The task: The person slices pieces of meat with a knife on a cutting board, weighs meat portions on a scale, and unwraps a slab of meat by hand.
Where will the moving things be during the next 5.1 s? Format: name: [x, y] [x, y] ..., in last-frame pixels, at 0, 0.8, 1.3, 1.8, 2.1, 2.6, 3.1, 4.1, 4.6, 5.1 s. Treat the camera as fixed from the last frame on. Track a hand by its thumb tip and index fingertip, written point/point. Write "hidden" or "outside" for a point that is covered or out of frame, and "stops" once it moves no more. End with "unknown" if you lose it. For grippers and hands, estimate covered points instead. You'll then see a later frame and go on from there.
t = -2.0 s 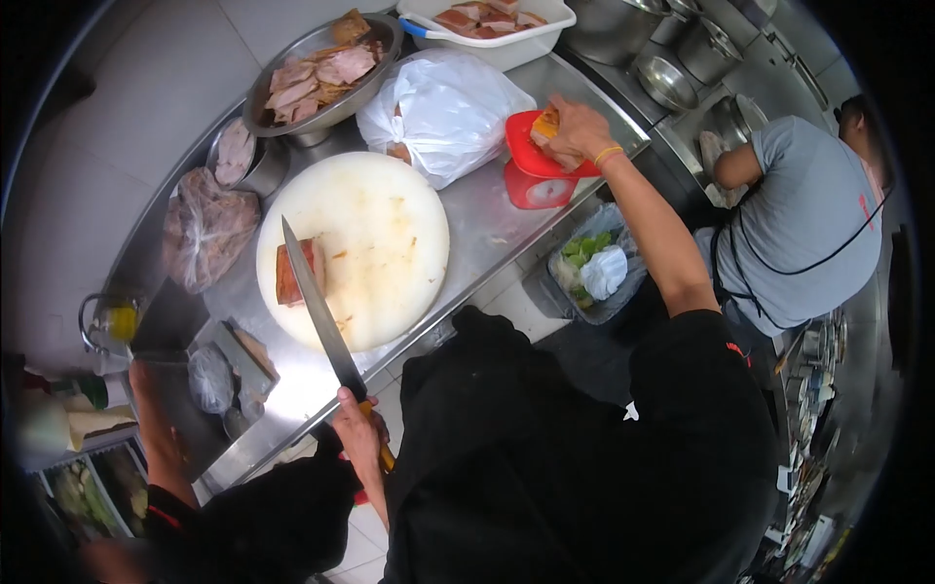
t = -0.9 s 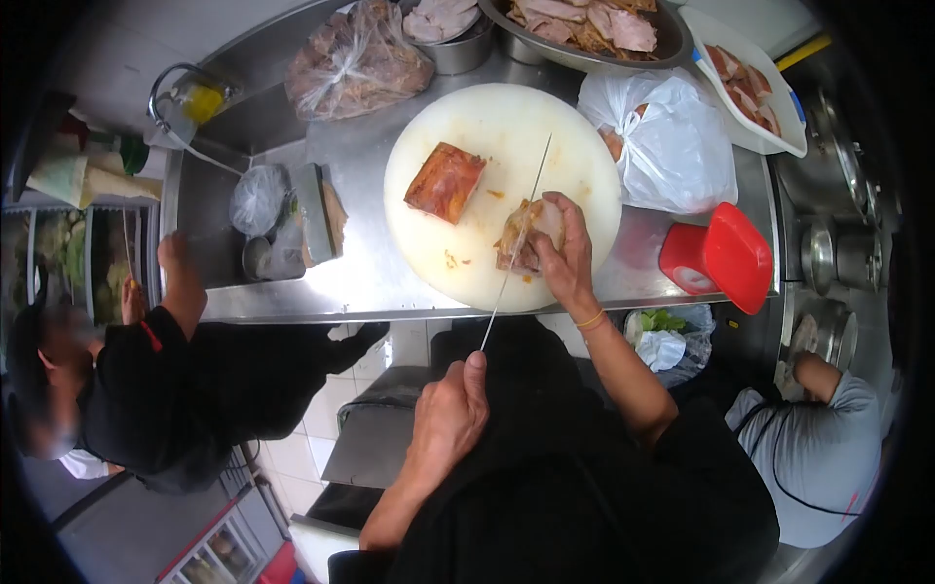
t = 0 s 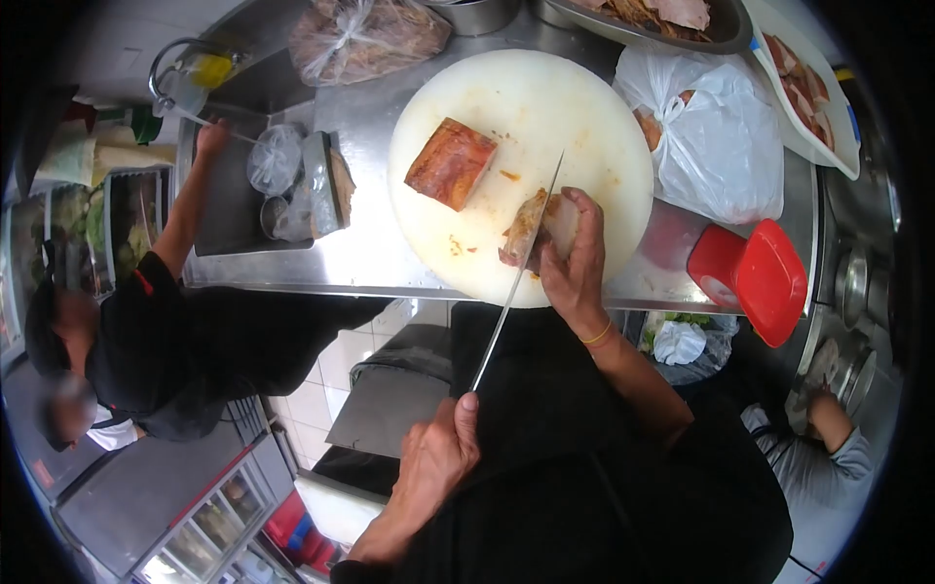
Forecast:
long knife with yellow handle: [504, 314] [523, 253] [536, 223] [510, 277] [495, 302] [471, 321] [440, 298] [437, 312] [437, 304] [459, 301]
pork block with golden-orange skin: [541, 231] [546, 229] [545, 229] [542, 246] [538, 247] [549, 239] [549, 239] [539, 239] [565, 199] [565, 206]
broad pink pork slice: hidden hidden hidden hidden [508, 240] [511, 182] [595, 14] [682, 6] stops
left hand: [471, 397]/[458, 420] [494, 321]/[485, 350] [509, 284]/[499, 313] [494, 326]/[483, 349] [476, 345]/[466, 373] [432, 393]/[435, 412] [410, 389]/[421, 405] [405, 391]/[414, 403] [401, 388]/[411, 401] [415, 377]/[418, 390]
right hand: [539, 236]/[571, 191] [540, 234]/[568, 190] [533, 239]/[560, 184] [509, 250]/[497, 221] [508, 253]/[499, 225] [517, 190]/[500, 169] [606, 4]/[597, 0] [566, 246]/[544, 215] [595, 230]/[576, 179] [629, 247]/[622, 218]

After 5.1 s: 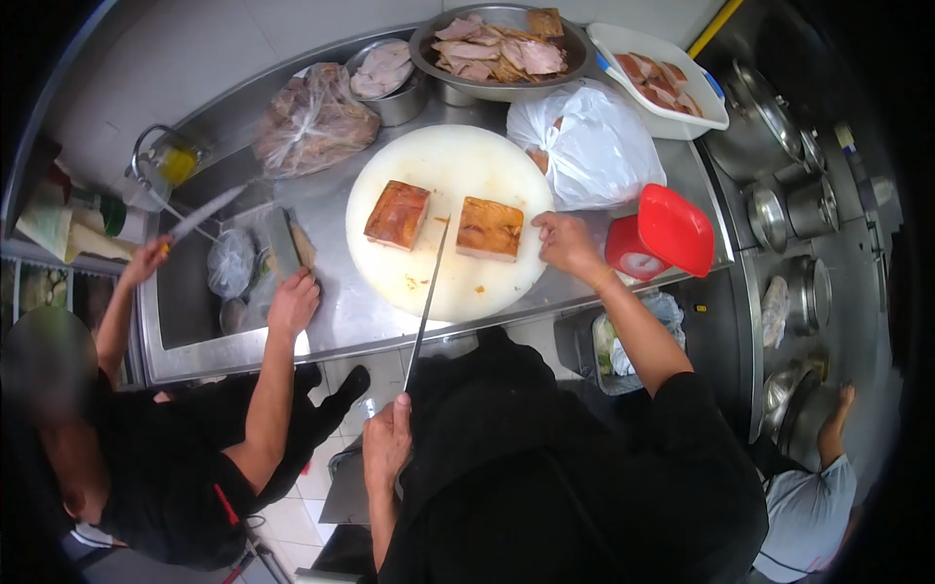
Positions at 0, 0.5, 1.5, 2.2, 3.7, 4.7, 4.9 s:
long knife with yellow handle: [424, 321] [422, 307] [424, 302] [447, 324] [431, 300] [430, 308] [424, 299]
pork block with golden-orange skin: [489, 229] [489, 229] [519, 214] [671, 225] [621, 213] [463, 241] [471, 223]
left hand: [400, 393]/[404, 418] [391, 376]/[392, 406] [398, 379]/[404, 405] [405, 395]/[400, 420] [408, 372]/[415, 397] [418, 366]/[423, 398] [412, 365]/[418, 396]
right hand: [547, 246]/[535, 226] [669, 339]/[670, 325] [515, 245]/[534, 197] [663, 218]/[675, 213] [617, 205]/[630, 181] [462, 277]/[452, 204] [461, 255]/[465, 187]

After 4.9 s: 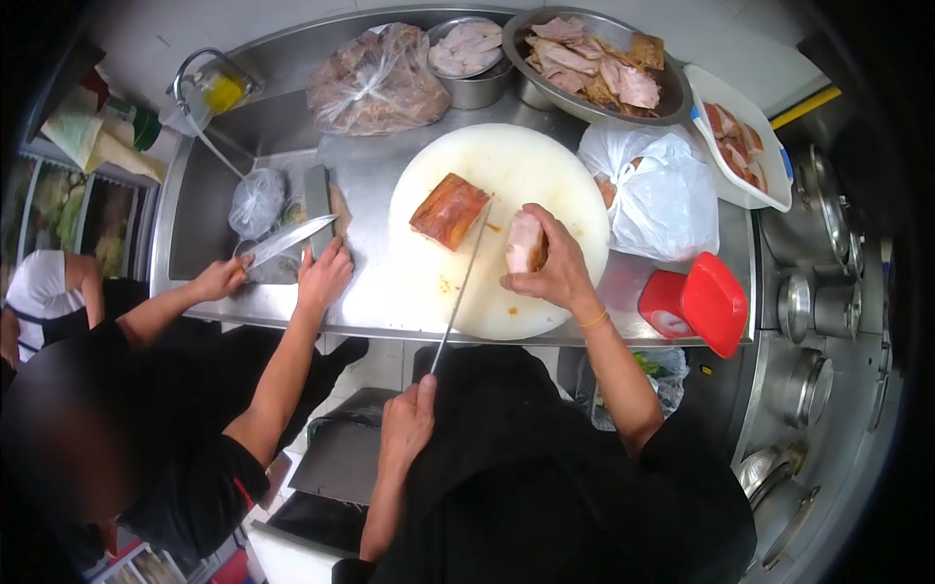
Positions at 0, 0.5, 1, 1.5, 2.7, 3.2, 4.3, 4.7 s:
long knife with yellow handle: [456, 307] [445, 313] [442, 317] [459, 296] [471, 283] [470, 289] [466, 291] [455, 314]
pork block with golden-orange skin: [526, 244] [516, 253] [508, 244] [507, 239] [510, 240] [508, 241] stops
left hand: [427, 374]/[423, 401] [415, 381]/[416, 402] [414, 385]/[415, 406] [431, 368]/[432, 393] [439, 357]/[432, 387] [439, 360]/[430, 393] [443, 350]/[436, 386] [433, 367]/[426, 404]
right hand: [507, 275]/[529, 205] [523, 286]/[516, 219] [512, 264]/[504, 233] [505, 261]/[512, 225] [504, 256]/[509, 223] stops

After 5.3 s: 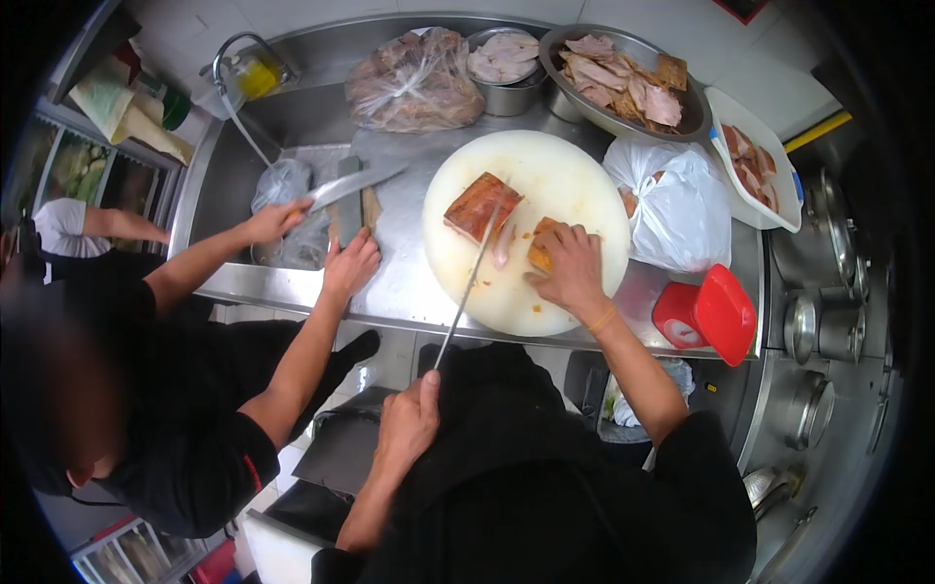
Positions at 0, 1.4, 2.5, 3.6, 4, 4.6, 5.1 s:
long knife with yellow handle: [463, 304] [471, 272] [580, 255] [386, 294] [415, 291] [454, 313] [460, 315]
pork block with golden-orange skin: [546, 245] [589, 263] [782, 200] stops
pork block with reddish-brown skin: [482, 209] [482, 209] [482, 209] [489, 217] [685, 241] [719, 299] [721, 302]
left hand: [430, 371]/[434, 396] [431, 345]/[440, 380] [583, 300]/[572, 334] [376, 382]/[397, 399] [384, 377]/[395, 397] [411, 392]/[407, 409] [416, 390]/[411, 416]
right hand: [535, 264]/[542, 235] [569, 258]/[579, 241] [767, 194]/[775, 191] [501, 236]/[485, 200] [679, 273]/[693, 225] [714, 321]/[733, 276] [713, 325]/[737, 271]

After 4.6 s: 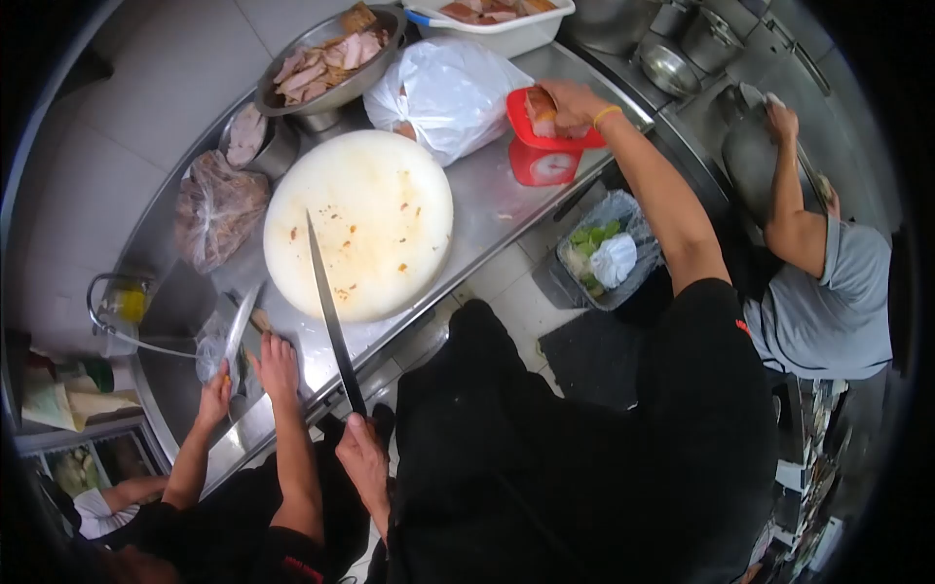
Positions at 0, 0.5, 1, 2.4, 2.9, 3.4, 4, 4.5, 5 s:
long knife with yellow handle: [333, 330] [336, 328] [327, 314] [354, 304] [332, 297] [339, 282] [351, 282] [339, 255] [329, 233]
pork block with reddish-brown skin: [544, 112] [549, 112] [495, 107] [354, 228] [347, 244] stops
left hand: [350, 413]/[377, 431] [352, 409]/[381, 434] [347, 390]/[381, 407] [366, 367]/[397, 391] [346, 366]/[389, 394] [359, 336]/[388, 367] [375, 336]/[404, 365] [356, 304]/[386, 329] [347, 276]/[377, 301]
right hand: [556, 130]/[534, 85] [560, 134]/[534, 80] [486, 110]/[475, 80] [350, 193]/[374, 208] [336, 227]/[333, 219] [341, 234]/[326, 217] stops

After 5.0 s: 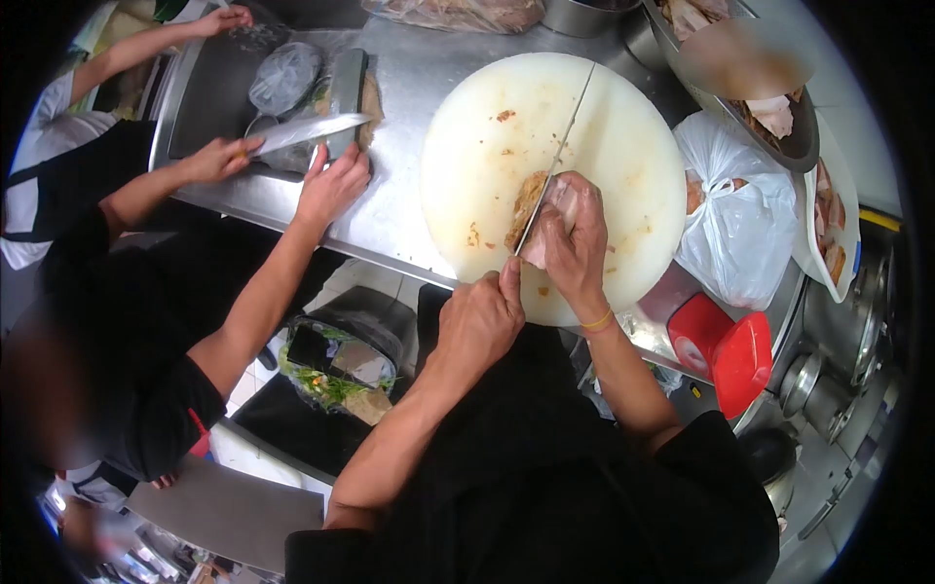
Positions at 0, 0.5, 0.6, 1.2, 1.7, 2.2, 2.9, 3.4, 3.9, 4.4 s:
long knife with yellow handle: [546, 187] [508, 275] [514, 258] [513, 257] [491, 291] [460, 270] [466, 244] [456, 223] [453, 256] [436, 274]
pork block with reddish-brown skin: [549, 220] [548, 223] [545, 222] [541, 246] [555, 228] [555, 228] [605, 202] [755, 341] [750, 359] [742, 388]
pork slice with browned side: [524, 210] [524, 210] [524, 210] [508, 228] [560, 109] [791, 135] stops
left hand: [511, 260]/[499, 296] [477, 357]/[467, 378] [485, 337]/[476, 360] [489, 319]/[474, 345] [452, 366]/[440, 396] [421, 362]/[425, 392] [410, 314]/[415, 351] [408, 294]/[405, 327] [397, 310]/[395, 336] [371, 327]/[374, 349]
right hand: [553, 208]/[563, 178] [552, 213]/[560, 183] [550, 216]/[557, 187] [530, 232]/[514, 207] [594, 116]/[592, 98] [652, 205]/[686, 128] [592, 234]/[621, 194] [735, 354]/[754, 349] [737, 358]/[749, 375] [757, 403]/[765, 408]

